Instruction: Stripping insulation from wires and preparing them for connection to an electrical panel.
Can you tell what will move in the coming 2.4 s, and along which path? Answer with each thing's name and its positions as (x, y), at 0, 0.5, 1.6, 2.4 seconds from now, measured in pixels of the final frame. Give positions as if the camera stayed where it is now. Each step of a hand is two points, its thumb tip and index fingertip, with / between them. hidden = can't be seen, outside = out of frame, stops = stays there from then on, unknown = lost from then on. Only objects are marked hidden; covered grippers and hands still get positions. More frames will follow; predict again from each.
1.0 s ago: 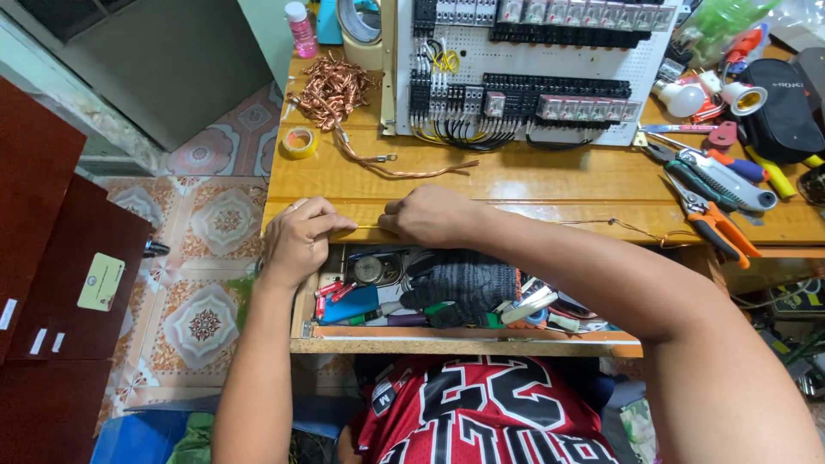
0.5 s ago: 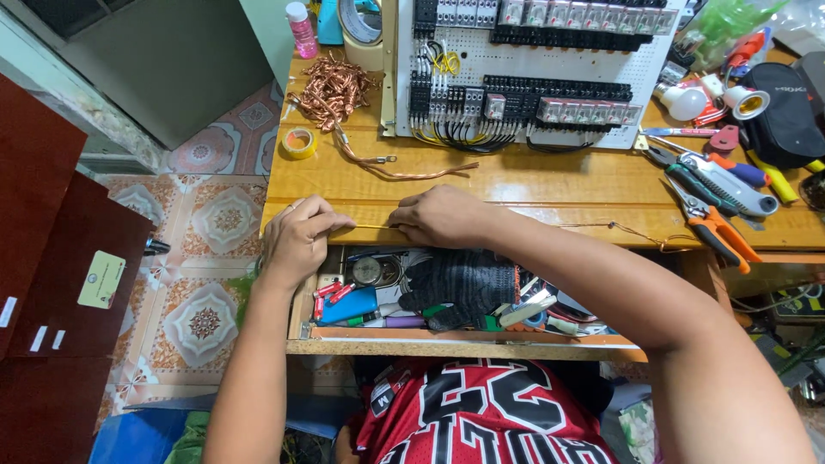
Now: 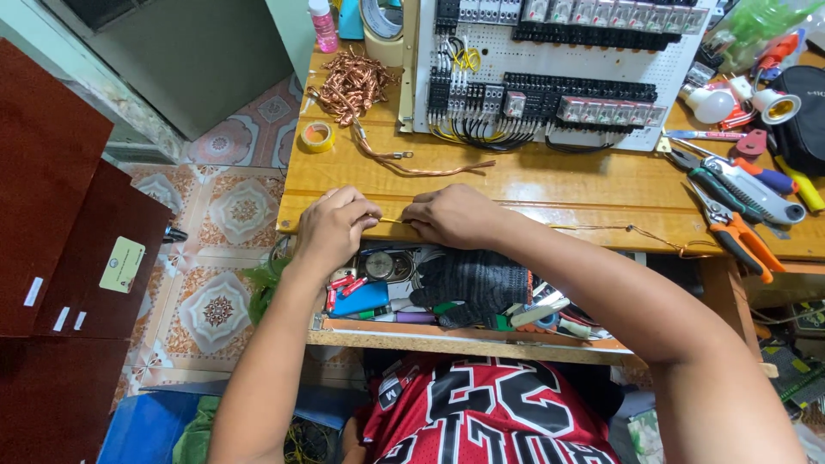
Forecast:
right hand: (413, 227)/(414, 221) (392, 223)/(399, 219) stops

